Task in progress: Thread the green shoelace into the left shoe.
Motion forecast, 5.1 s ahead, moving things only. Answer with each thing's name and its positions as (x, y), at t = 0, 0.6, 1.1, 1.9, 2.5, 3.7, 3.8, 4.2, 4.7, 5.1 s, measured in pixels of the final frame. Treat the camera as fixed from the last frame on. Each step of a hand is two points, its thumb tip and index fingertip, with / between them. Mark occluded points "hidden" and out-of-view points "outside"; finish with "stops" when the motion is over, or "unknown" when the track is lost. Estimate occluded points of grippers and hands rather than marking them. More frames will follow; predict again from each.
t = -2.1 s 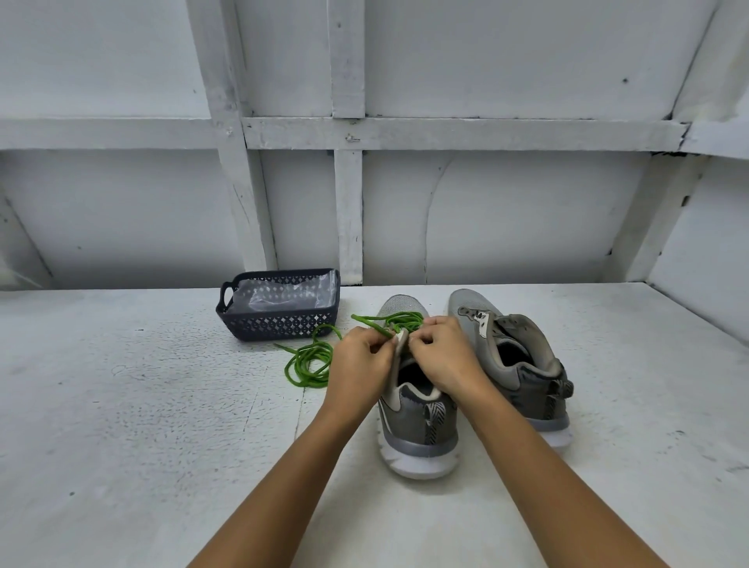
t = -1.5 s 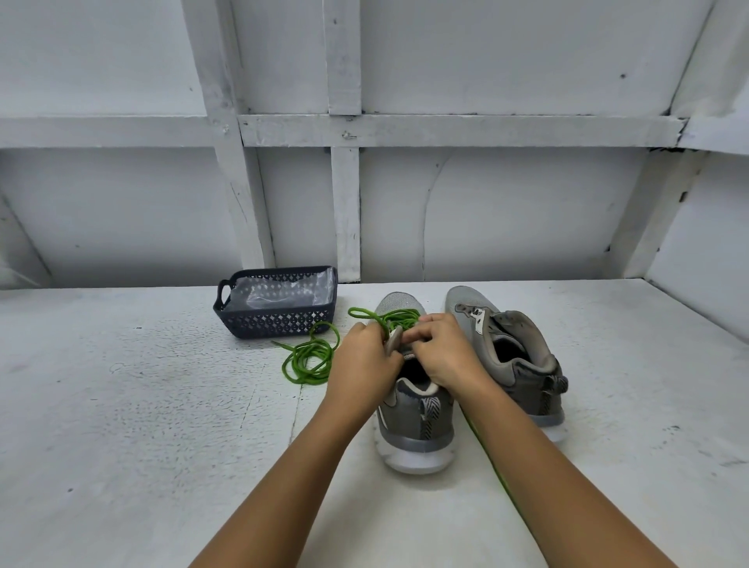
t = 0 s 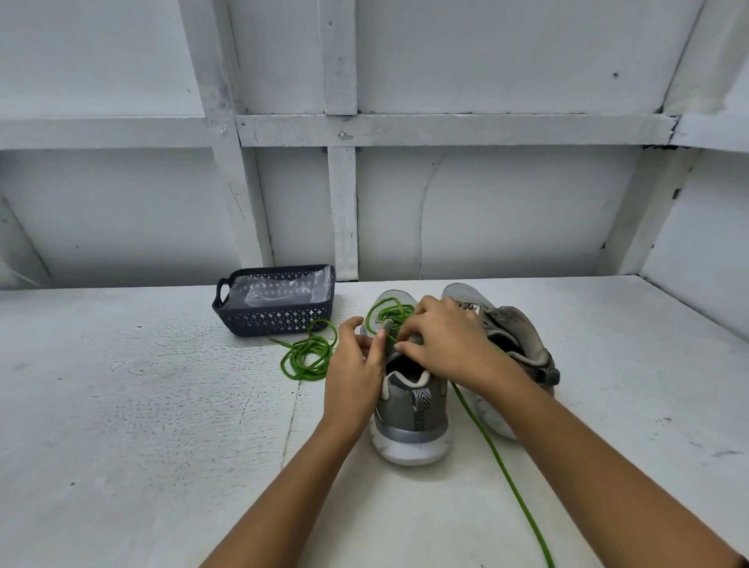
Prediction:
green shoelace: (394, 317) (404, 332) (406, 325) (400, 319) stops
left hand: (382, 327)/(364, 313) (383, 326)/(366, 313) (377, 331)/(384, 332) (376, 315)/(385, 319) (382, 307)/(385, 315) (380, 313)/(385, 323) (382, 305)/(383, 318) (387, 324)/(386, 326) (380, 303)/(379, 309) (380, 310)/(381, 312)
right hand: (391, 340)/(394, 334) (444, 338)/(448, 347) (433, 322)/(424, 327) (432, 306)/(424, 321) (424, 301)/(423, 318) (419, 312)/(411, 320) (419, 309)/(415, 320) (419, 313)/(412, 320) (414, 303)/(414, 315) (419, 306)/(416, 317)

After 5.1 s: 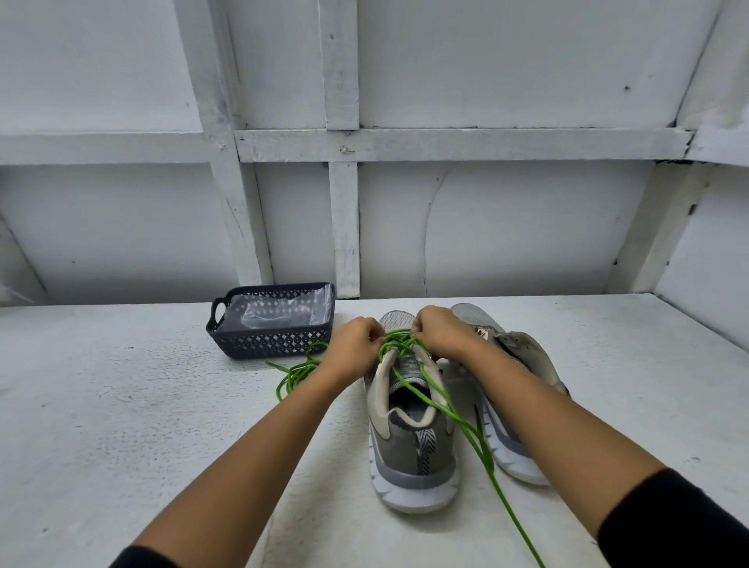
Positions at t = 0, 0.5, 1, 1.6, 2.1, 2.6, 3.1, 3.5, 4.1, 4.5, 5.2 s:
left hand: (382, 333)/(383, 334) (376, 329)/(380, 326) (378, 322)/(377, 325) (383, 327)/(379, 331) (393, 338)/(394, 343) (374, 342)/(379, 344) (391, 338)/(389, 350) (379, 336)/(378, 344) (395, 335)/(396, 346) (369, 335)/(377, 354) (385, 335)/(390, 351)
right hand: (423, 329)/(420, 340) (423, 327)/(410, 330) (414, 318)/(409, 320) (418, 325)/(415, 329) (408, 338)/(404, 343) (428, 332)/(424, 339) (418, 337)/(417, 347) (439, 335)/(440, 341) (418, 333)/(420, 344) (443, 334)/(430, 343) (429, 334)/(428, 348)

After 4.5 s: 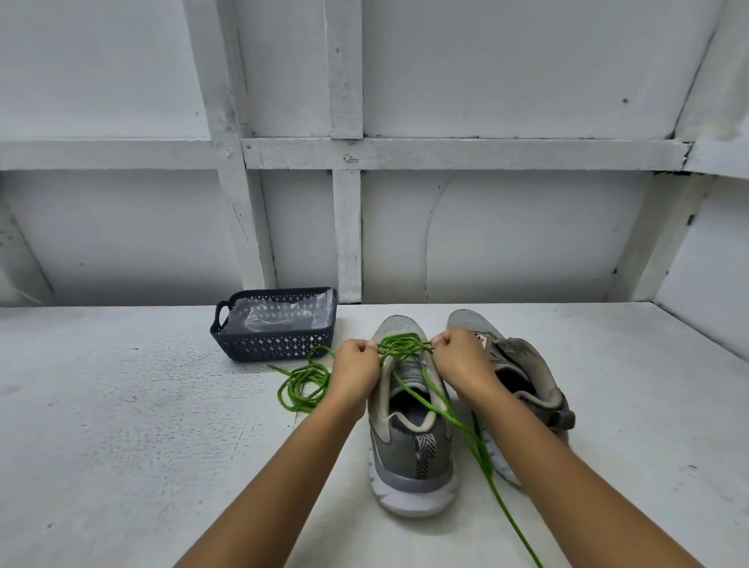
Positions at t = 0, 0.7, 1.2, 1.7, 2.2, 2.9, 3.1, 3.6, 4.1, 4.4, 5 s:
left hand: (370, 340)/(378, 358) (386, 340)/(391, 356) (387, 339)/(386, 337) (376, 341)/(378, 345) (387, 374)/(370, 359) (396, 381)/(376, 343) (403, 383)/(399, 374) (390, 369)/(394, 369) (377, 388)/(387, 378) (393, 390)/(393, 363) (390, 385)/(389, 367)
right hand: (442, 339)/(430, 348) (429, 339)/(427, 353) (424, 342)/(419, 330) (434, 345)/(430, 344) (427, 364)/(443, 335) (419, 369)/(441, 355) (421, 372)/(446, 374) (440, 379)/(445, 393) (411, 365)/(422, 347) (406, 371)/(402, 356) (409, 360)/(413, 344)

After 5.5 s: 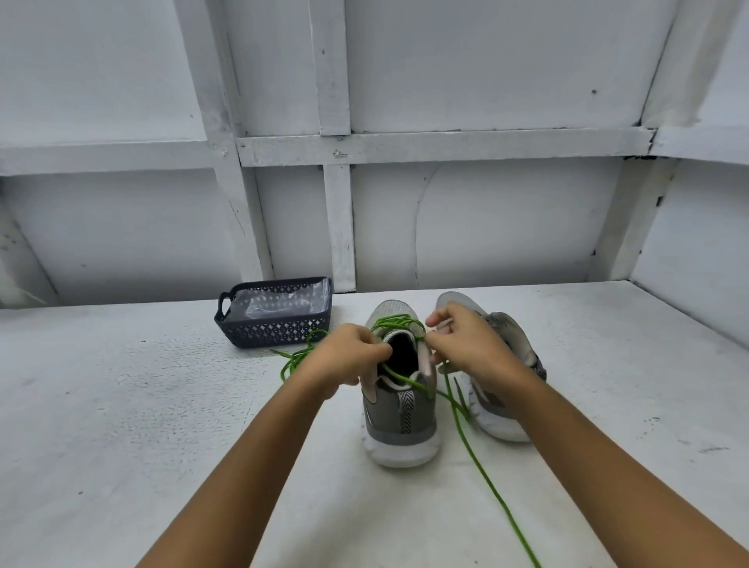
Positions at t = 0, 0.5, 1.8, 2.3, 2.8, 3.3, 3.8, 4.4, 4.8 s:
green shoelace: (397, 328) (398, 318) (392, 312) (384, 303) (392, 311) (392, 334) (395, 331) (396, 324) (400, 317)
left hand: (386, 351)/(383, 360) (403, 303)/(405, 310) (397, 286)/(408, 268) (384, 257)/(392, 273) (333, 286)/(341, 317) (311, 353)/(345, 337) (382, 344)/(382, 338) (362, 283)/(380, 302) (388, 306)/(407, 290)
right hand: (425, 331)/(425, 324) (383, 255)/(378, 263) (398, 241)/(392, 297) (391, 243)/(385, 288) (458, 271)/(460, 293) (414, 335)/(417, 329) (418, 327)/(418, 325) (418, 283)/(421, 310) (409, 301)/(390, 286)

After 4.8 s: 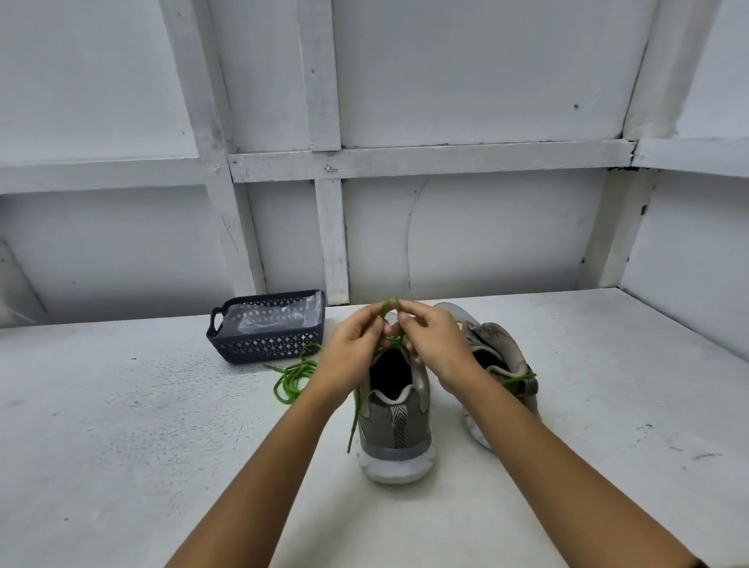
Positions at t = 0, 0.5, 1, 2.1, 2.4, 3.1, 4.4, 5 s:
green shoelace: (391, 330) (387, 326) (391, 330) (385, 334) (386, 333) (386, 341) (384, 343) (389, 350)
left hand: (379, 320)/(398, 303) (389, 330)/(388, 312) (385, 324)/(391, 312) (381, 312)/(393, 337) (380, 311)/(393, 327) (335, 333)/(340, 340) (368, 342)/(366, 355) (393, 371)/(389, 363)
right hand: (400, 313)/(381, 299) (393, 328)/(383, 322) (398, 296)/(394, 325) (402, 286)/(397, 339) (393, 326)/(392, 339) (433, 338)/(449, 359) (393, 342)/(398, 349) (413, 366)/(398, 378)

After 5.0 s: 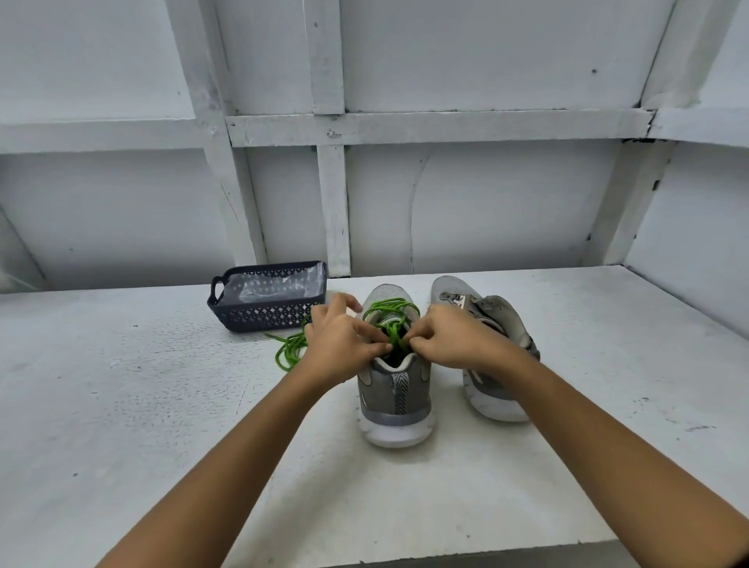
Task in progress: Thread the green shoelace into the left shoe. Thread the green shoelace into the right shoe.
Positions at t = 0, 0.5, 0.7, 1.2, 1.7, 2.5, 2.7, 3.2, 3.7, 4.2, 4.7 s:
gray sneaker with white sole: (393, 367) (393, 367) (393, 367) (390, 345) (383, 313) stops
green shoelace: (391, 322) (391, 322) (381, 285) stops
green shoelace: (291, 349) (291, 349) (291, 349) (291, 349) (291, 349) (295, 346) (295, 347) (317, 280) (518, 228) (531, 231) (500, 236)
left hand: (395, 342)/(391, 333) (389, 351)/(376, 347) (379, 333)/(368, 316) (364, 310)/(368, 325) (366, 286)/(369, 294) (300, 343)/(301, 338) (299, 347)/(300, 337) (317, 274)/(323, 285) (444, 247)/(447, 259) (449, 212)/(446, 218) (419, 206)/(410, 212)
right hand: (415, 337)/(400, 349) (395, 351)/(397, 349) (409, 303)/(416, 309) (407, 294)/(415, 308) (398, 279)/(403, 290) (311, 343)/(313, 338) (319, 365)/(317, 359) (347, 272)/(344, 280) (508, 212)/(503, 225) (551, 215)/(546, 236) (557, 224)/(558, 236)

